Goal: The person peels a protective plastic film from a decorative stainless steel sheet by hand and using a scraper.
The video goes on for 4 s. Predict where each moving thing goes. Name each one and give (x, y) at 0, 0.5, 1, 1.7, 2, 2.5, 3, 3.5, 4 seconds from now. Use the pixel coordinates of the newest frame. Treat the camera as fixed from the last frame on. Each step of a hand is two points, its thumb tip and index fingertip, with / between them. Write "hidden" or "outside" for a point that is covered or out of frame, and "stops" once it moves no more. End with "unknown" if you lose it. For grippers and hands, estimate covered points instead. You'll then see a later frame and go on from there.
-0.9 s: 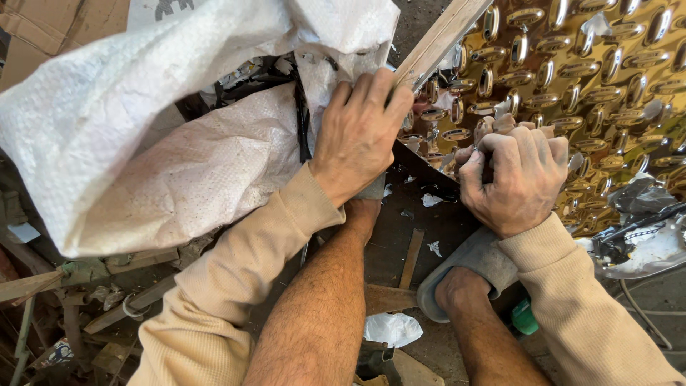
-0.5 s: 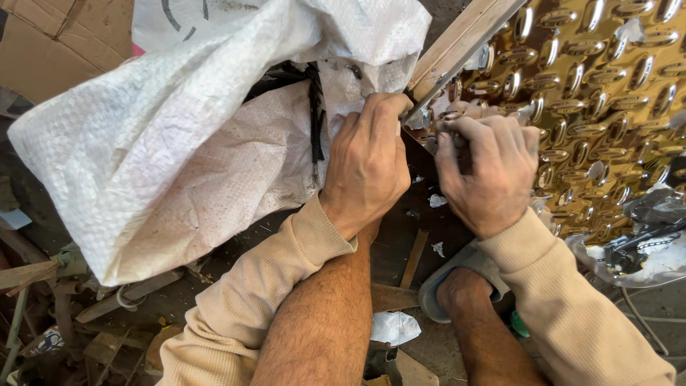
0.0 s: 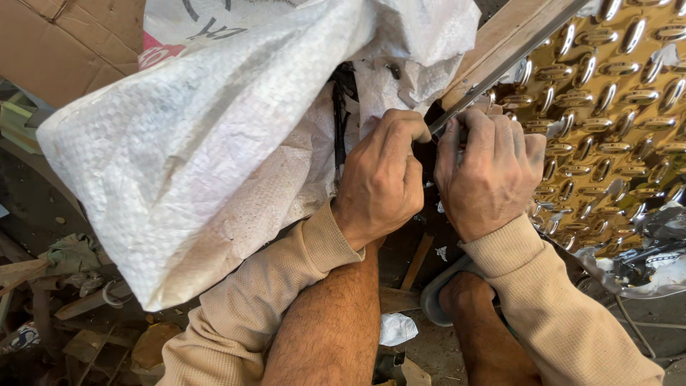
gold embossed stainless steel sheet: (606, 123) (613, 127) (612, 135) (634, 145) (683, 172) (666, 166) (649, 162) (658, 166) (661, 166)
left hand: (401, 154)/(424, 139) (388, 156)/(409, 151) (446, 132)/(448, 127) (418, 104)/(448, 83) (549, 166)/(569, 100) (543, 144)/(572, 97) (575, 128)/(582, 113) (590, 111)/(585, 107) (596, 118)/(599, 106)
right hand: (458, 118)/(468, 124) (464, 112)/(468, 128) (419, 209)/(439, 218) outside outside outside outside outside outside

